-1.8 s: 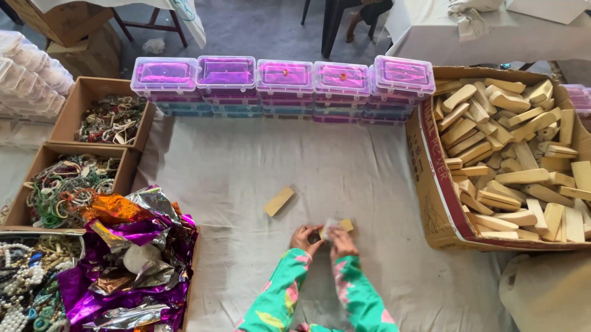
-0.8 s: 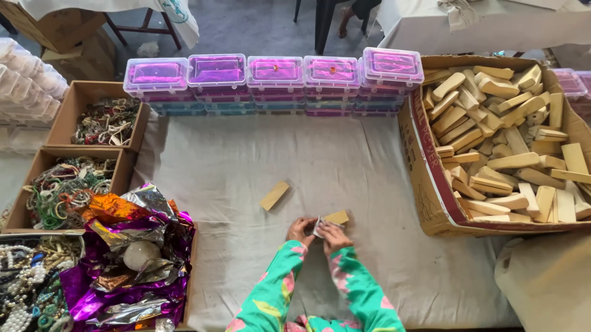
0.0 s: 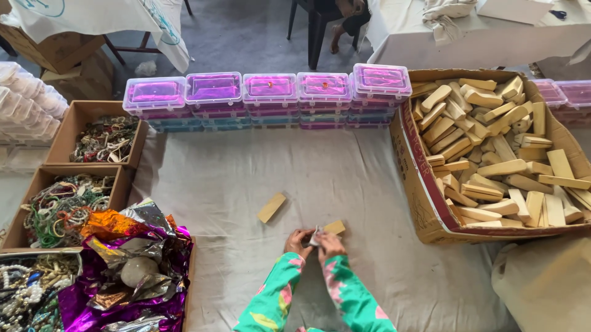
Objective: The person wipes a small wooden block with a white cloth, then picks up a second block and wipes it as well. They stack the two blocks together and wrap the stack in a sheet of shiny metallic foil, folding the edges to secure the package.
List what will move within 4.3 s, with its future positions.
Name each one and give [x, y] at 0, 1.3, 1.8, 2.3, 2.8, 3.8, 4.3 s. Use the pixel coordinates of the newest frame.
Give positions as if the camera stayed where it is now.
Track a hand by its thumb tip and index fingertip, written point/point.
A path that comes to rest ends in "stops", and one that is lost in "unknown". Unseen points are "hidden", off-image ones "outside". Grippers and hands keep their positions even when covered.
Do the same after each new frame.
small white cloth: [316, 237] [330, 230] [325, 231] [318, 235] stops
right hand: [322, 244]/[316, 236] [335, 239]/[328, 232] [333, 240]/[326, 232] [325, 242]/[319, 233] [326, 245]/[318, 238] [328, 246]/[321, 240] [329, 246]/[323, 241]

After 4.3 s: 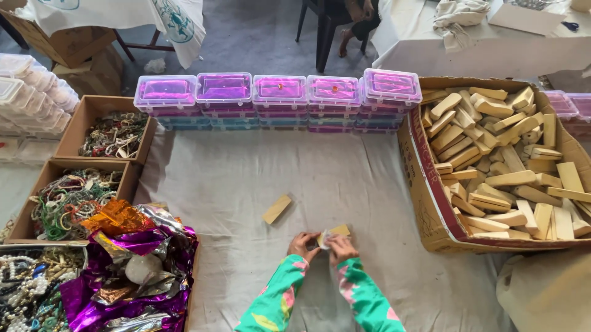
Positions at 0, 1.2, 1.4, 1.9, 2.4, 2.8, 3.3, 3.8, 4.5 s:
small white cloth: [325, 239] [326, 228] [344, 221] [334, 226] [330, 234] [333, 232] [328, 235] [327, 233] [346, 221]
left hand: [321, 247]/[320, 233] [321, 234]/[320, 228] [322, 232]/[319, 230] stops
right hand: [332, 247]/[326, 241] [335, 238]/[326, 226] [350, 234]/[341, 221] [341, 236]/[333, 225] [338, 241]/[330, 227] [341, 241]/[331, 228] [339, 243]/[329, 229] [333, 243]/[324, 229] [345, 231]/[338, 219]

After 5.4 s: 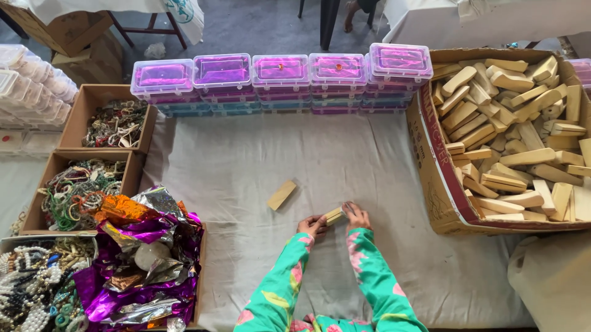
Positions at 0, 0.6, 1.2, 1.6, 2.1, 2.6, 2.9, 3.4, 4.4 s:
small white cloth: [345, 208] [339, 215] [331, 220] [335, 220] [332, 221] [337, 218] [347, 213] [340, 216] [334, 224]
right hand: [352, 220]/[342, 205] [346, 230]/[336, 210] [341, 234]/[330, 215] [345, 234]/[334, 215] [341, 232]/[330, 216] [346, 231]/[336, 214] [353, 223]/[343, 206] [347, 228]/[337, 211] [342, 236]/[333, 220]

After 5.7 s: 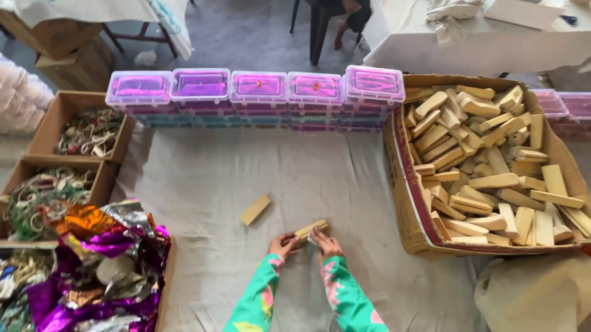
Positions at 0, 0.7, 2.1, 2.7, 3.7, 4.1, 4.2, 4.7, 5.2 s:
small white cloth: [313, 235] [317, 238] [315, 232] [308, 236] [318, 230] [317, 232] [309, 238] [300, 243] [306, 241]
left hand: [298, 238]/[297, 234] [300, 240]/[298, 236] [295, 237]/[297, 232] [298, 242]/[298, 235] [302, 248]/[296, 240] stops
right hand: [322, 248]/[311, 232] [321, 247]/[314, 233] [312, 251]/[303, 234] [317, 250]/[305, 233] [324, 246]/[314, 227] [324, 246]/[311, 230] [318, 251]/[307, 235] [313, 254]/[301, 239] [315, 253]/[300, 238]

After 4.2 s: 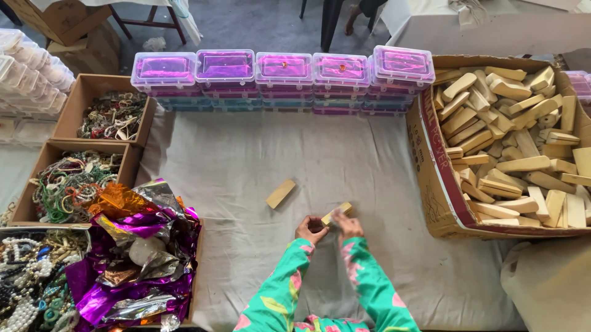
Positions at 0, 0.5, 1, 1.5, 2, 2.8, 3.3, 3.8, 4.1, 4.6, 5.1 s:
small wooden block: [336, 214] [336, 215] [336, 214] [332, 209] [336, 212] [335, 214] [333, 213] [333, 211] [346, 201] [343, 204] [349, 200]
small white cloth: [336, 216] [326, 222] [332, 219] [326, 220] [328, 219] [343, 206] [343, 210] [330, 214] [336, 208] [353, 195] [341, 202]
left hand: [329, 228]/[321, 220] [328, 227]/[320, 220] [326, 229]/[320, 221] [320, 220]/[324, 223] [320, 218]/[327, 223] [330, 224]/[329, 221] [319, 215]/[328, 227] [318, 213]/[329, 226] [316, 216]/[331, 225] [320, 215]/[328, 221] [327, 216]/[321, 212]
right hand: [345, 229]/[334, 213] [340, 232]/[327, 217] [342, 231]/[327, 216] [337, 231]/[325, 215] [336, 229]/[327, 216] [350, 219]/[341, 201] [350, 224]/[340, 206] [340, 224]/[329, 209] [343, 219]/[332, 205] [356, 206]/[351, 192] [346, 216]/[337, 200]

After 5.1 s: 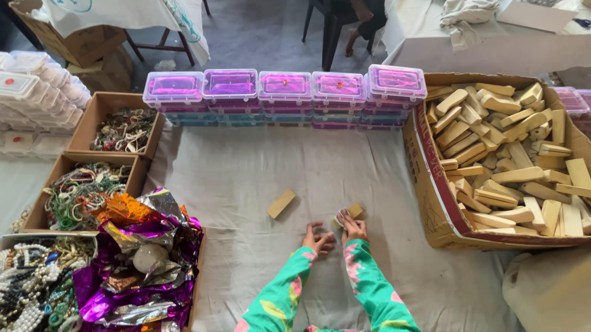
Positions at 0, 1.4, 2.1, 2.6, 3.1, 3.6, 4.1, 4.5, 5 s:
small wooden block: [349, 214] [344, 226] [341, 226] [340, 229] [342, 232] [334, 229] stops
small white cloth: [342, 217] [334, 232] [348, 216] [348, 223] [339, 234] [328, 237] [332, 237] [328, 243] [326, 241]
left hand: [328, 230]/[322, 226] [331, 240]/[329, 230] [339, 242]/[329, 230] [337, 243]/[329, 230] [336, 240]/[337, 246] [317, 232]/[327, 245] stops
right hand: [346, 230]/[337, 214] [341, 247]/[330, 230] [354, 233]/[343, 215] [352, 237]/[342, 218] [352, 244]/[342, 226] [340, 248]/[328, 232] [344, 250]/[330, 232] [343, 256]/[327, 237] [337, 252]/[324, 238]

